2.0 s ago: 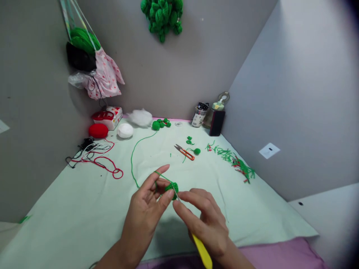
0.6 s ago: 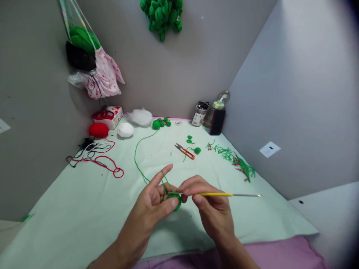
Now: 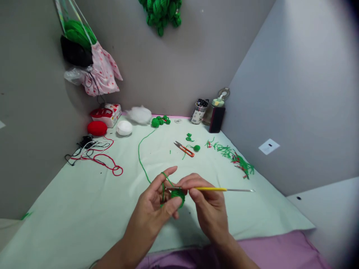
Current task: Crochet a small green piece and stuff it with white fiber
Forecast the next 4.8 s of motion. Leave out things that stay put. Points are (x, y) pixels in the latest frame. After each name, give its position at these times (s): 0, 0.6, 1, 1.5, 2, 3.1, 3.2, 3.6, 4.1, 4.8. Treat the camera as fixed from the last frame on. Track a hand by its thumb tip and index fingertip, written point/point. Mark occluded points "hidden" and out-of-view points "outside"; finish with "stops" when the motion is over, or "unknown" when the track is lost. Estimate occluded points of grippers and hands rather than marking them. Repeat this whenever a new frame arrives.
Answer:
yellow-handled crochet hook: (210, 189) (214, 179) (218, 202) (206, 234) (221, 229) (184, 236) (197, 235) (214, 197) (239, 183) (237, 215)
small green crochet piece: (178, 197) (173, 198) (171, 194) (177, 189) (176, 191) (170, 189) (169, 192) (179, 205) (239, 225) (184, 201)
green working yarn strand: (142, 166) (143, 166) (144, 168) (143, 166) (134, 191) (141, 165) (140, 163) (141, 164) (133, 166) (116, 170)
left hand: (180, 192)/(175, 168) (175, 192)/(171, 167) (174, 191)/(170, 170) (178, 188)/(166, 163) (174, 191)/(171, 175) (167, 186)/(166, 172) (168, 187)/(167, 174) (177, 193)/(178, 173) unknown
right hand: (191, 187)/(183, 188) (198, 184)/(188, 189) (194, 199)/(183, 199) (184, 205)/(173, 201) (192, 206)/(181, 204) (180, 213)/(166, 206) (183, 214)/(168, 209) (195, 199)/(188, 200) (238, 200)/(233, 210) (205, 208)/(194, 208)

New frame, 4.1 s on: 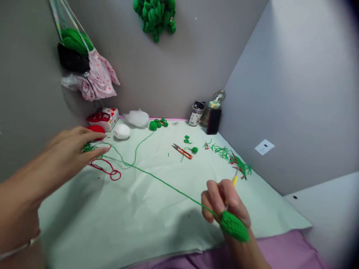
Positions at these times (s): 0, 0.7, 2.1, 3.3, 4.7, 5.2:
yellow-handled crochet hook: (233, 185) (231, 216) (221, 190) (207, 178) (209, 223) (210, 191)
small green crochet piece: (234, 226) (180, 204) (174, 202) (172, 197) (174, 201) (174, 200)
green working yarn strand: (130, 170) (112, 175) (117, 175) stops
right hand: (232, 202)/(228, 211) (201, 210)/(190, 211) (203, 193)/(194, 194) (196, 181)/(188, 186) (186, 203)/(176, 198) (190, 193)/(182, 193)

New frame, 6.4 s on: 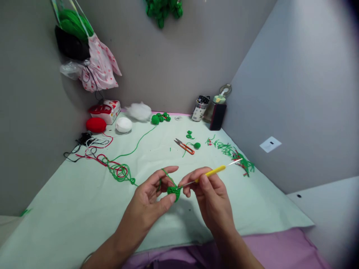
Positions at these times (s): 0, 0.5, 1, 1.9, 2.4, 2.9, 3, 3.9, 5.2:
yellow-handled crochet hook: (211, 173) (195, 233) (203, 221) (212, 194) (212, 175) (221, 194) (220, 184) (197, 237) (213, 180)
small green crochet piece: (174, 194) (176, 190) (173, 187) (180, 197) (176, 194) (172, 192) (174, 193) (179, 191) (177, 197)
green working yarn strand: (121, 172) (121, 172) (122, 172) (127, 174) (127, 174) (127, 174) (126, 174) (126, 175) (132, 179)
left hand: (176, 193)/(175, 169) (179, 187)/(173, 164) (178, 184)/(173, 165) (186, 196)/(183, 171) (182, 194)/(178, 169) (177, 191)/(181, 181) (178, 192)/(180, 180) (179, 188)/(175, 165) (183, 194)/(181, 170)
right hand: (202, 175)/(192, 181) (182, 200)/(172, 200) (183, 195)/(172, 191) (192, 190)/(184, 190) (201, 178)/(193, 183) (199, 194)/(187, 197) (202, 189)/(192, 192) (184, 202)/(173, 202) (200, 182)/(193, 186)

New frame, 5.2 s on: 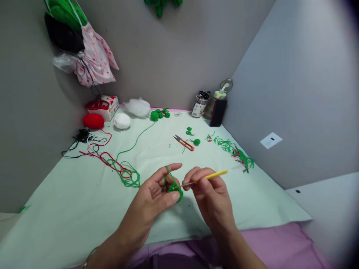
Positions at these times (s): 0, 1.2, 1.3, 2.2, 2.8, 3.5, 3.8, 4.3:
yellow-handled crochet hook: (213, 176) (214, 176) (216, 185) (217, 198) (189, 220) (205, 171) (206, 170) (215, 182)
small green crochet piece: (176, 193) (171, 189) (169, 188) (170, 193) (176, 187) (174, 192) (171, 190) (169, 188)
left hand: (182, 190)/(180, 166) (177, 188)/(171, 162) (175, 187)/(172, 162) (173, 184)/(174, 162) (178, 183)/(175, 164) (179, 192)/(176, 165) (178, 192)/(175, 166) (175, 189)/(176, 167)
right hand: (200, 178)/(192, 182) (198, 180)/(188, 183) (197, 185)/(186, 187) (194, 192)/(185, 189) (180, 193)/(170, 189) (196, 172)/(190, 178) (197, 171)/(190, 179) (197, 183)/(187, 185)

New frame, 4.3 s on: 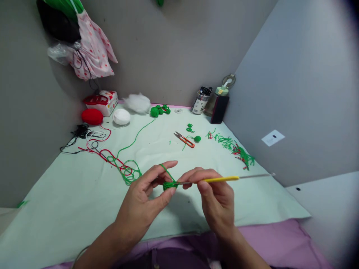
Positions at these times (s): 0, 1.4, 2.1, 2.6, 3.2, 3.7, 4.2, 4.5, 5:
yellow-handled crochet hook: (218, 179) (205, 220) (221, 186) (215, 180) (210, 189) (213, 171) (219, 225) (216, 172) (222, 185)
small green crochet piece: (170, 185) (172, 191) (165, 185) (174, 193) (176, 191) (172, 192) (168, 188) (170, 192) (169, 189)
left hand: (175, 186)/(176, 164) (175, 182)/(174, 162) (167, 185)/(173, 171) (177, 188)/(176, 157) (179, 191)/(179, 164) (178, 190)/(177, 164) (172, 186)/(173, 163) (174, 190)/(174, 165) (173, 189)/(175, 166)
right hand: (199, 180)/(189, 182) (182, 196)/(173, 192) (202, 184)/(195, 183) (196, 182)/(190, 182) (190, 186)/(183, 184) (201, 172)/(192, 178) (189, 204)/(178, 200) (204, 177)/(193, 182) (200, 184)/(191, 186)

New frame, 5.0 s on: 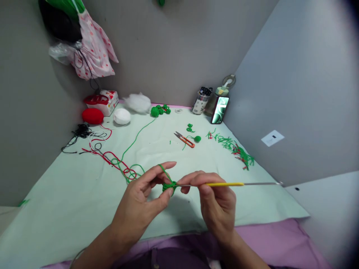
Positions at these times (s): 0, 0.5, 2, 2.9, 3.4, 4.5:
yellow-handled crochet hook: (222, 185) (222, 198) (211, 184) (209, 173) (214, 170) (188, 216)
green working yarn strand: (132, 172) (132, 172) (133, 172) (132, 168) (130, 168) (128, 166)
left hand: (174, 188)/(175, 165) (172, 186)/(176, 167) (177, 184)/(177, 166) (177, 188)/(178, 165) (177, 188)/(176, 165) (175, 178)/(176, 162)
right hand: (200, 184)/(191, 185) (196, 192)/(184, 193) (190, 181)/(180, 183) (193, 173)/(184, 176) (200, 174)/(188, 180) (176, 192)/(167, 186)

